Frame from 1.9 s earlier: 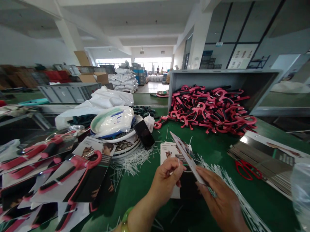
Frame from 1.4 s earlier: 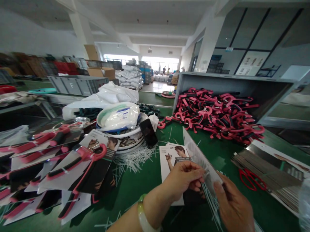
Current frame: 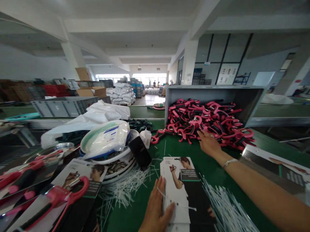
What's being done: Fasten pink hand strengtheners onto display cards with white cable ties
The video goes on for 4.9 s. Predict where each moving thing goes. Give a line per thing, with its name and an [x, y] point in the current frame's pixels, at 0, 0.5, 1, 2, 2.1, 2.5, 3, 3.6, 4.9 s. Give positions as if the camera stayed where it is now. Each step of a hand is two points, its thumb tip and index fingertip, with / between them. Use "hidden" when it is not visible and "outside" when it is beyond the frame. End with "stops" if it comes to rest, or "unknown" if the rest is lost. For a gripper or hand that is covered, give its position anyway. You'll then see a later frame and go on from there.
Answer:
printed display card: [186, 197] [186, 190] [185, 188] [186, 199] [186, 198] [186, 198] [188, 200] [185, 204] [185, 204]
pink and black hand strengthener: hidden hidden [201, 129] [179, 171] [179, 172] [179, 178] [181, 177] [178, 179] [179, 179]
left hand: [170, 205]/[163, 180] [172, 206]/[171, 188] [169, 208]/[169, 187] outside/[178, 204] outside/[178, 204] [175, 219]/[167, 188] [181, 206]/[179, 192] [168, 207]/[169, 199] [176, 171]/[181, 172]

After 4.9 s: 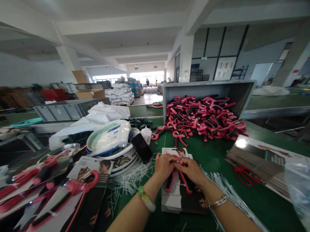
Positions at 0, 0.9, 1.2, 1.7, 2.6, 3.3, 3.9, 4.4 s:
white cable tie: [175, 162] [174, 163] [177, 162] [174, 158] [177, 157] [173, 164] [175, 168] [173, 168]
left hand: [174, 161]/[179, 162] [174, 162]/[180, 162] [176, 164]/[179, 160] [171, 155]/[173, 155] [176, 159]/[177, 159] [173, 167]/[174, 164] [176, 168]/[175, 164] [176, 167]/[174, 165]
right hand: [174, 163]/[180, 170] [174, 164]/[180, 170] [174, 164]/[178, 168] [177, 163]/[176, 162] [179, 162]/[175, 159] [177, 165]/[174, 168] [178, 171]/[178, 177] [176, 169]/[176, 174]

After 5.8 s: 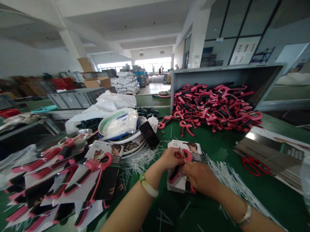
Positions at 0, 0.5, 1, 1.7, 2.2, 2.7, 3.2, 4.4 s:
white cable tie: hidden hidden [171, 172] [176, 167] [178, 168] [177, 171] [177, 169] [178, 173]
white cable tie: [184, 159] [186, 166] [186, 163] hidden hidden hidden hidden hidden
left hand: [183, 161]/[184, 157] [188, 160]/[185, 158] [168, 167]/[166, 165] [172, 168]/[177, 165] [171, 169]/[177, 167] [176, 171]/[179, 169] [178, 171]/[180, 171] [180, 171]/[176, 169]
right hand: [185, 170]/[184, 174] [184, 175]/[187, 182] [192, 181]/[189, 182] [180, 168]/[178, 163] [178, 170]/[174, 160] [175, 176]/[172, 165] [181, 171]/[177, 172] [187, 179]/[184, 183]

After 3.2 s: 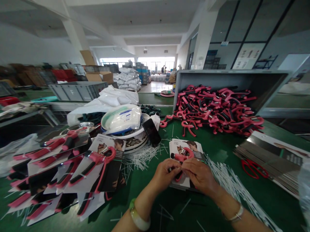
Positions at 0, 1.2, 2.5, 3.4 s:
pink and black hand strengthener: [183, 160] [187, 161] [189, 162] [190, 160]
red scissors: [252, 168] [252, 168] [244, 168] [210, 164]
left hand: [181, 168]/[183, 169] [183, 169]/[178, 167] [176, 163]/[177, 161] [190, 165]/[189, 169]
right hand: [185, 168]/[181, 170] [190, 176]/[187, 181] [239, 169]/[235, 162] [218, 169]/[204, 163]

